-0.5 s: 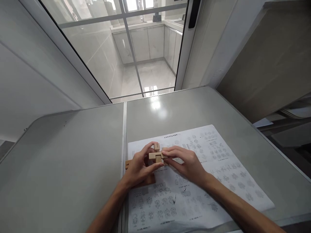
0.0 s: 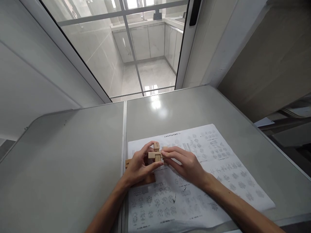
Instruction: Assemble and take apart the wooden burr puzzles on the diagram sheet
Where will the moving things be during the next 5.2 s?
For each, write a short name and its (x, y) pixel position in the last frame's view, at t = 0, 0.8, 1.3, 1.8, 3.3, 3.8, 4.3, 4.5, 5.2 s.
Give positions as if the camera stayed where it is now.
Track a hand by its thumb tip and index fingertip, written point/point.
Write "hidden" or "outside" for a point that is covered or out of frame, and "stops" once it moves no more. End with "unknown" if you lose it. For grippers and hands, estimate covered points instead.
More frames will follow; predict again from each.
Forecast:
small light wooden burr puzzle: (157, 154) (159, 153) (159, 153) (160, 153) (161, 152) (163, 156) (162, 160) (163, 161) (169, 163)
left hand: (162, 163)/(158, 143) (159, 157)/(161, 154) (160, 156)/(161, 154) (162, 159)/(162, 151) (152, 147)/(155, 147) (156, 151)/(158, 147) (160, 156)/(162, 151) (162, 157)/(162, 153) (164, 162)/(171, 153)
right hand: (167, 159)/(161, 157) (166, 159)/(164, 154) (167, 160)/(163, 155) (166, 157)/(164, 154) (167, 158)/(166, 142) (168, 161)/(162, 152) (165, 173)/(164, 160) (162, 177)/(164, 161) (162, 173)/(164, 163)

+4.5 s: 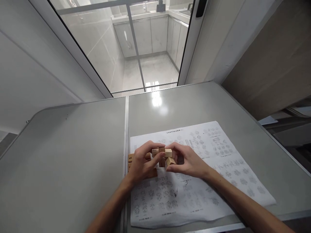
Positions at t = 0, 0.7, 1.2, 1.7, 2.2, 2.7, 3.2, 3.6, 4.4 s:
small light wooden burr puzzle: (165, 156) (171, 158) (172, 158) (169, 152) (169, 154) (169, 156) (178, 132) (200, 123) (204, 124)
left hand: (164, 152)/(164, 148) (167, 157)/(174, 148) (177, 174)/(174, 148) (175, 170)/(169, 144) (176, 172)/(169, 145) (173, 167)/(170, 145) (170, 160)/(164, 136) (168, 159)/(171, 147) (145, 139)/(159, 141)
right hand: (164, 171)/(166, 156) (164, 167)/(166, 158) (171, 158)/(168, 158) (174, 149)/(167, 152) (174, 152)/(175, 157) (173, 146)/(180, 164) (183, 134)/(177, 148) (198, 123)/(192, 129) (202, 123)/(200, 129)

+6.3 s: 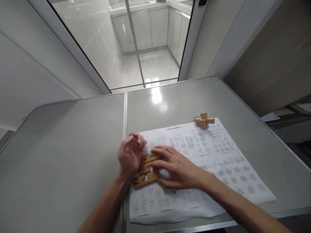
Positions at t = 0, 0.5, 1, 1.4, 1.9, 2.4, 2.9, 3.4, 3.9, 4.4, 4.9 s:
flat wooden piece with a closed slot: (151, 157) (158, 141) (159, 141) (159, 142) (158, 143) (158, 140) (154, 136) (153, 135) (153, 135) (153, 133) (153, 132)
flat notched wooden piece marked 1: (149, 167) (158, 147) (161, 149) stops
flat notched wooden piece marked 3: (147, 179) (158, 157) (160, 159) (159, 159) (158, 162) (159, 162) (159, 164) (160, 166) (163, 160) (164, 144) (166, 139)
left hand: (133, 136)/(136, 138) (151, 140)/(153, 140) (157, 144)/(159, 141) (157, 145)/(158, 141) (156, 144)/(159, 141) (155, 142)/(158, 143) (150, 139)/(152, 139) (149, 137)/(150, 138) (149, 137)/(151, 137) stops
right hand: (160, 179)/(154, 170) (167, 160)/(163, 153) (171, 161)/(164, 154) (166, 161)/(160, 150) (164, 162)/(163, 156) (164, 162)/(164, 158) (165, 164)/(165, 158) (163, 165)/(165, 160) (167, 152)/(172, 158) (172, 140)/(167, 141) (172, 140)/(170, 142)

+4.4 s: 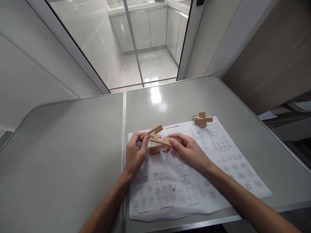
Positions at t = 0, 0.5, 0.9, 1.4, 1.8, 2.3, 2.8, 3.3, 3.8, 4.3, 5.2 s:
flat wooden piece with a closed slot: (152, 132) (151, 131) (153, 130) (154, 131) (157, 132) (166, 138) (168, 138) (158, 133) (155, 129) (155, 130) (162, 140)
flat notched wooden piece marked 1: (159, 150) (159, 150) (159, 150) (159, 150) (159, 150) (159, 149) (159, 149) (159, 149) (163, 148) (178, 125) (170, 137)
flat notched wooden piece marked 3: (161, 142) (163, 137) (164, 136) (164, 136) (164, 136) (163, 135) (163, 136) (157, 132) (153, 130) (154, 130) (165, 141)
left hand: (148, 136)/(149, 135) (149, 137)/(150, 135) (153, 139)/(153, 134) (153, 140)/(152, 139) (156, 143)/(155, 142) (162, 148)/(163, 146) (160, 148)/(162, 147) (154, 140)/(152, 138) (152, 136)/(149, 135) (152, 136)/(149, 136) (161, 144)/(158, 144)
right hand: (170, 139)/(165, 140) (170, 139)/(168, 141) (170, 138)/(168, 141) (170, 138)/(168, 141) (170, 139)/(168, 141) (167, 141)/(167, 143) (166, 143)/(166, 143) (167, 144)/(167, 146) (166, 150)/(167, 149) (179, 130)/(177, 132) (178, 136)/(170, 135)

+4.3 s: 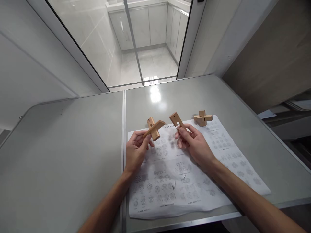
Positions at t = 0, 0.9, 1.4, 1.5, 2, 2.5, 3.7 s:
flat wooden piece with a closed slot: (155, 128) (162, 139) (163, 142) (164, 142) (168, 148) (166, 153) (167, 150)
flat notched wooden piece marked 1: (178, 123) (170, 135) (167, 142) (167, 142) (162, 147) (159, 153) (160, 151)
flat notched wooden piece marked 3: (154, 129) (165, 139) (167, 140) (167, 140) (163, 143) (161, 147) (165, 150)
left hand: (152, 135)/(149, 134) (162, 142)/(158, 142) (164, 146)/(158, 147) (163, 146)/(158, 146) (169, 164)/(157, 125) (170, 164)/(160, 130) (167, 162)/(161, 134)
right hand: (179, 128)/(177, 130) (178, 134)/(170, 134) (176, 138)/(175, 138) (175, 138)/(174, 138) (175, 141)/(172, 143) (174, 146)/(172, 148) (170, 142)/(166, 145)

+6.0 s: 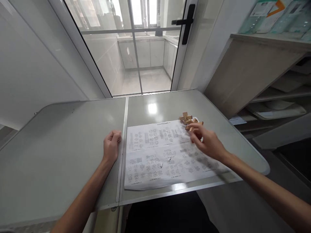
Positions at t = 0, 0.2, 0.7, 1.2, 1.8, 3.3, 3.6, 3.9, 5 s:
small light wooden burr puzzle: (186, 118) (186, 118) (186, 118) (186, 118) (186, 118) (186, 118) (186, 118) (185, 118) (162, 117)
right hand: (189, 134)/(186, 130) (176, 146)/(173, 147) (171, 142)/(177, 146) (170, 142)/(177, 145) (168, 141)/(177, 145) (179, 115)/(183, 127) (182, 114)/(179, 121) (181, 113)/(177, 118) (157, 122)/(161, 131)

